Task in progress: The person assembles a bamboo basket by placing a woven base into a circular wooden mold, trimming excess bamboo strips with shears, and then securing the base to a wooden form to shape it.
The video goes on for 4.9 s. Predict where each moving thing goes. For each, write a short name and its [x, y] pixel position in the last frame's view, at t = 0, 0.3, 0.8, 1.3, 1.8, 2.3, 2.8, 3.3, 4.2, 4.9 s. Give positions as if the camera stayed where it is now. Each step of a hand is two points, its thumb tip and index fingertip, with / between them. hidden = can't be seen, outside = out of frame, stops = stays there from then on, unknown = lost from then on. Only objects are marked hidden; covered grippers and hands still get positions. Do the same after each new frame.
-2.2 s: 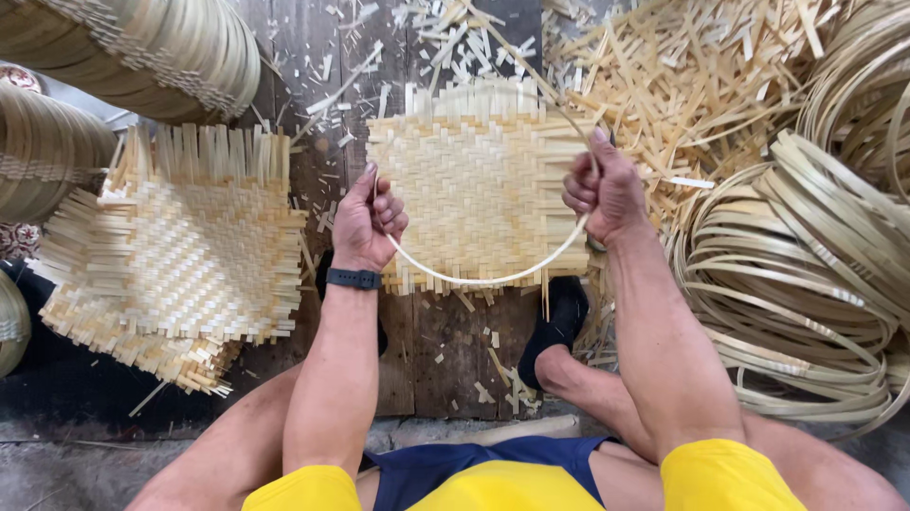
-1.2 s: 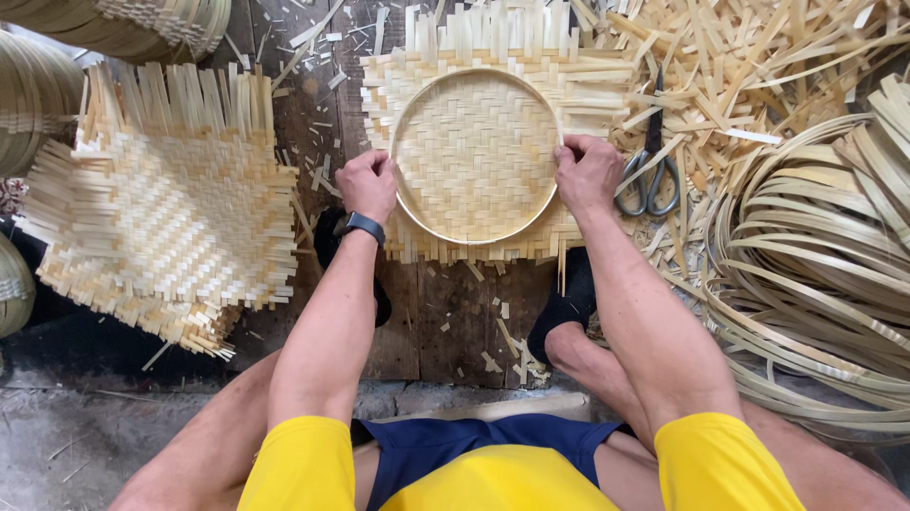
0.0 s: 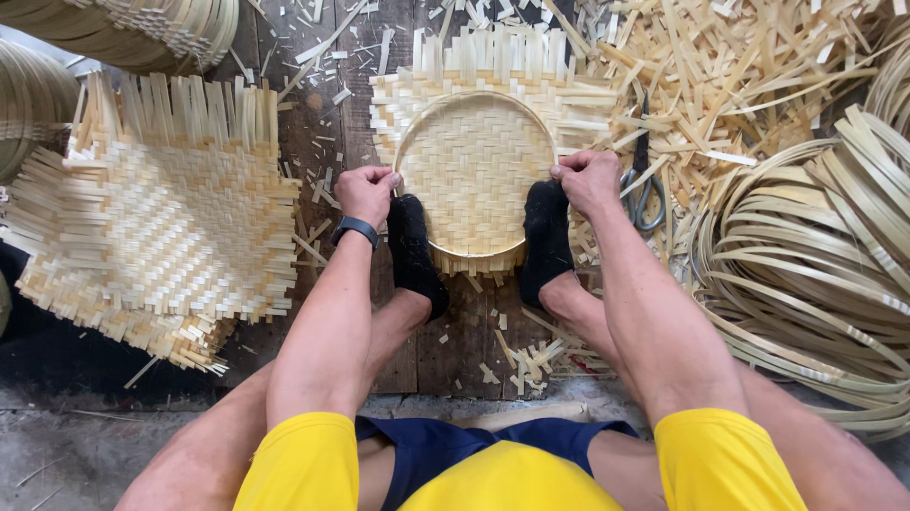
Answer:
thin bamboo hoop: [476, 173] [476, 165] [484, 158] [486, 165] [483, 166] [482, 178] [481, 189] [490, 182] [502, 170] [480, 194]
woven bamboo mat: [476, 170] [477, 155] [486, 131] [492, 139] [498, 128] [489, 152] [487, 171] [492, 163] [513, 168] [494, 187]
left hand: [396, 175]/[390, 170] [429, 126]/[419, 108] [484, 77]/[481, 74] [482, 83]/[481, 77] [480, 83]/[482, 77] [481, 94]/[462, 115] [478, 94]/[473, 104] [433, 102]/[434, 114] [496, 129]/[445, 133] [499, 203]/[429, 156]
right hand: [554, 168]/[563, 163] [452, 252]/[450, 186] [447, 246]/[451, 195] [444, 251]/[451, 200] [480, 235]/[476, 178] [508, 93]/[509, 104] [518, 90]/[520, 108] [436, 91]/[457, 98] [683, 161]/[689, 153] [611, 214]/[644, 196]

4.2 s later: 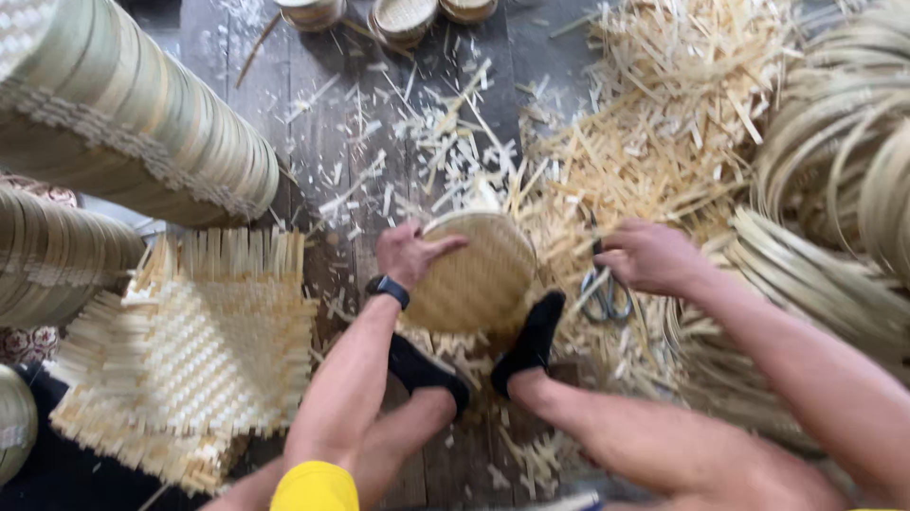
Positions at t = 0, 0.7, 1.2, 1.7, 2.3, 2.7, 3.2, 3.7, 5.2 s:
thin bamboo hoop: [468, 273] [454, 293] [460, 277] [464, 283] [471, 285] [469, 287] [467, 289] stops
woven bamboo mat: [468, 273] [457, 292] [462, 279] [464, 287] stops
large metal shears: [603, 277] [583, 267] [589, 290] [534, 270] [550, 273] [546, 276] [539, 273] [543, 283] [530, 295]
left hand: [459, 242]/[420, 247] [471, 299]/[410, 265] [491, 312]/[455, 239] [500, 295]/[439, 250] [501, 317]/[459, 251] [486, 331]/[470, 253] [505, 298]/[443, 255] [499, 323]/[471, 254] [506, 297]/[462, 253]
right hand: [601, 257]/[608, 250] [575, 301]/[600, 284] [567, 314]/[583, 321] [543, 289]/[567, 267] [568, 277]/[579, 276] [554, 271]/[567, 266] [558, 273]/[566, 263] [556, 269]/[569, 262] [560, 306]/[564, 293]

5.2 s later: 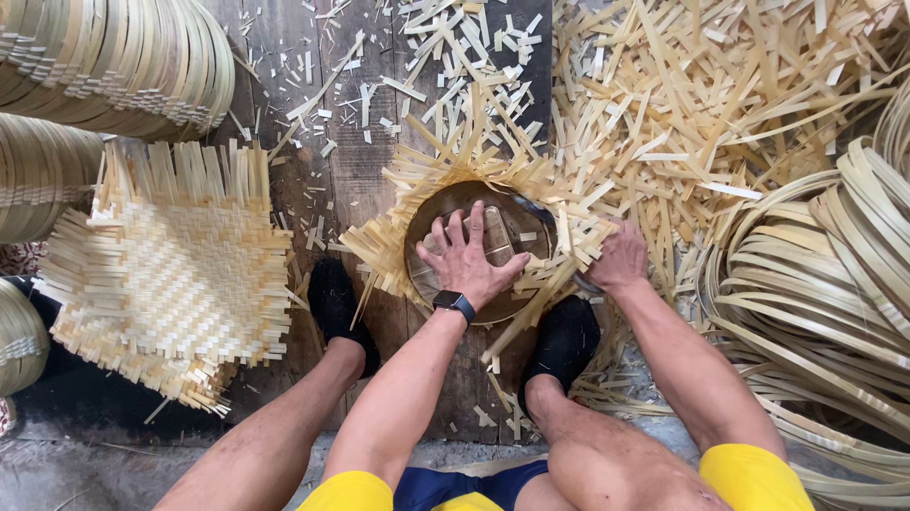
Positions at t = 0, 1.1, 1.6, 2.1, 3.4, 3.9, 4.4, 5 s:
large metal shears: [566, 238] [583, 225] [566, 220] [572, 242] [553, 205] [563, 212] [605, 223] [657, 237]
left hand: [528, 258]/[477, 200] [515, 275]/[453, 204] [493, 298]/[485, 204] [518, 280]/[480, 207] [505, 295]/[465, 208] [485, 310]/[491, 217] [478, 309]/[494, 223] [517, 261]/[445, 196]
right hand: [600, 256]/[608, 240] [592, 231]/[611, 218] [600, 212]/[603, 220] [584, 243]/[596, 205] [579, 214]/[571, 192] [587, 233]/[584, 197] [619, 182]/[637, 190] [648, 260]/[674, 254]

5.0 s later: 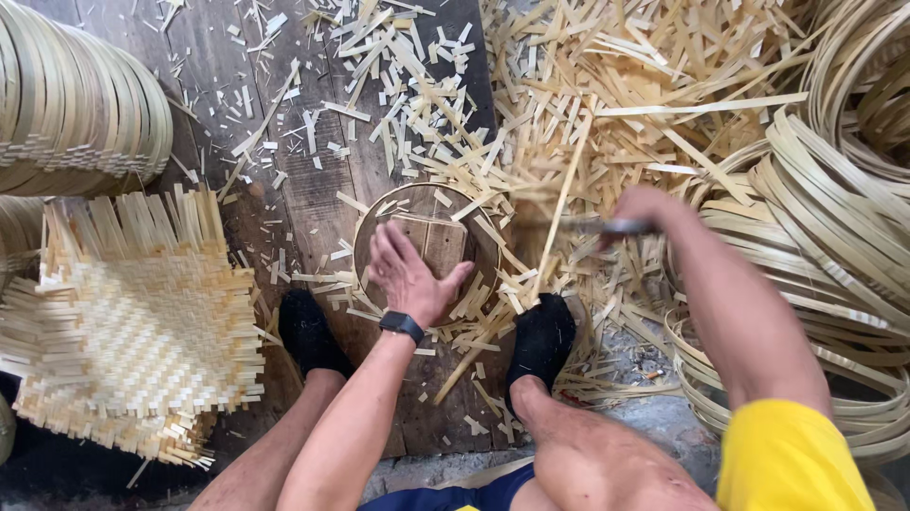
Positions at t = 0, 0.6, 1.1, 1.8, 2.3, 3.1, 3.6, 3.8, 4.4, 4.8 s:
thin bamboo hoop: [427, 255] [427, 255] [441, 248] [448, 254] [435, 265] [442, 250] [407, 260] [390, 283] [355, 270] [355, 236]
woven bamboo mat: hidden hidden hidden hidden hidden hidden hidden [418, 240] [384, 238] [371, 220]
round wooden mold: [428, 255] [428, 255] [440, 252] [447, 257] [436, 265] [444, 243] [424, 249] [430, 271] [508, 268] [457, 241]
large metal shears: [604, 227] [601, 180] [597, 195] stops
left hand: [472, 270]/[389, 217] [555, 122]/[557, 116] [446, 185]/[435, 182] [389, 206]/[382, 215] [381, 246]/[375, 247] [434, 298]/[436, 292] [387, 283]/[386, 291] [406, 272]/[393, 239] [307, 249]/[336, 222] [257, 212]/[278, 205]
right hand: [602, 249]/[626, 240] [579, 207]/[605, 215] [500, 247]/[510, 239] [549, 218]/[550, 217] [515, 255]/[521, 252] [513, 271]/[508, 267] [469, 276]/[529, 198] [440, 270]/[501, 191] [558, 265]/[530, 244] [532, 250]/[500, 258]

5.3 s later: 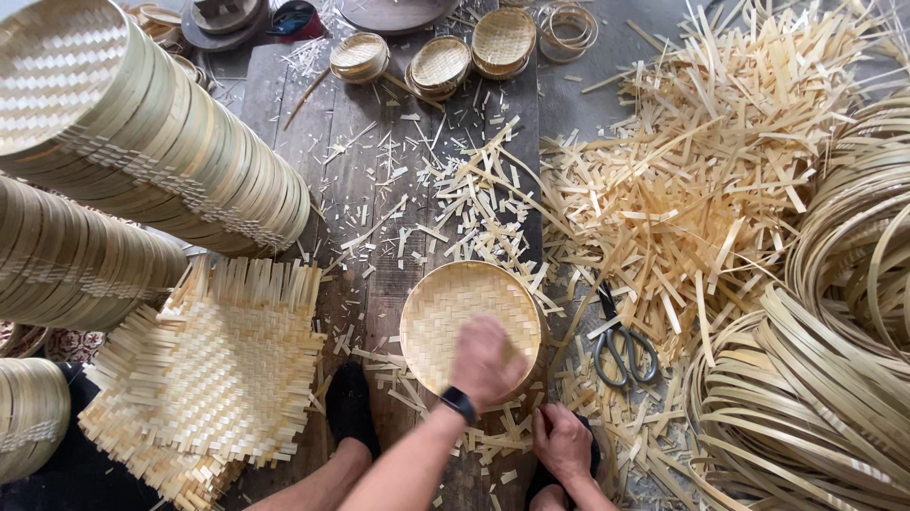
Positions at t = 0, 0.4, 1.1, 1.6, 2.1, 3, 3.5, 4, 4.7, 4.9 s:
thin bamboo hoop: [469, 334] [477, 315] [478, 311] [135, 55] [11, 63] [16, 61] [24, 57] [54, 43] stops
woven bamboo mat: [469, 334] [477, 315] [478, 311] [136, 55] [12, 63] [17, 61] [24, 57] [55, 43] stops
woven bamboo mat: [227, 372] [227, 372] [227, 372] [227, 372] [227, 372] [227, 372] [227, 372] [243, 347] [219, 343] [216, 339]
left hand: [512, 355]/[495, 333] [494, 391]/[502, 367] [494, 383]/[503, 360] [161, 130]/[190, 121] [67, 132]/[68, 102] [63, 132]/[66, 104] [74, 127]/[78, 117] [288, 318]/[255, 271] [290, 372]/[273, 367] [267, 361]/[259, 365]
right hand: [538, 410]/[541, 413] [542, 408]/[544, 409] [539, 403]/[542, 403] [548, 392]/[554, 393] [551, 385]/[554, 390] [554, 381]/[558, 384] stops

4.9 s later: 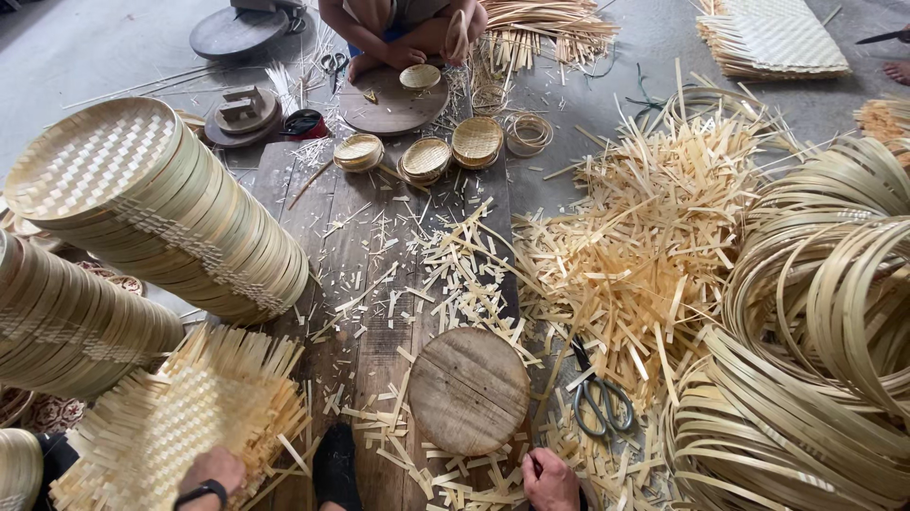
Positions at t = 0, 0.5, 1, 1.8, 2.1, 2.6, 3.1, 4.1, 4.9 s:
woven bamboo mat: [185, 430] [393, 337] [466, 415] [462, 417] [456, 413] [453, 404] [450, 401] [450, 400] [458, 400]
left hand: [236, 455]/[226, 460] [360, 415]/[368, 391] [438, 453]/[422, 412] [401, 417]/[395, 418] [398, 415]/[393, 415] [397, 407]/[381, 398] [414, 427]/[386, 409] [446, 498]/[465, 440] [450, 494]/[464, 434]
right hand: [528, 457]/[531, 462] [538, 415]/[524, 427] [549, 417]/[543, 422] [606, 409]/[611, 402] [499, 439]/[526, 413] [502, 436]/[526, 409] [493, 434]/[517, 406] [494, 444]/[522, 415] [461, 389]/[465, 344]

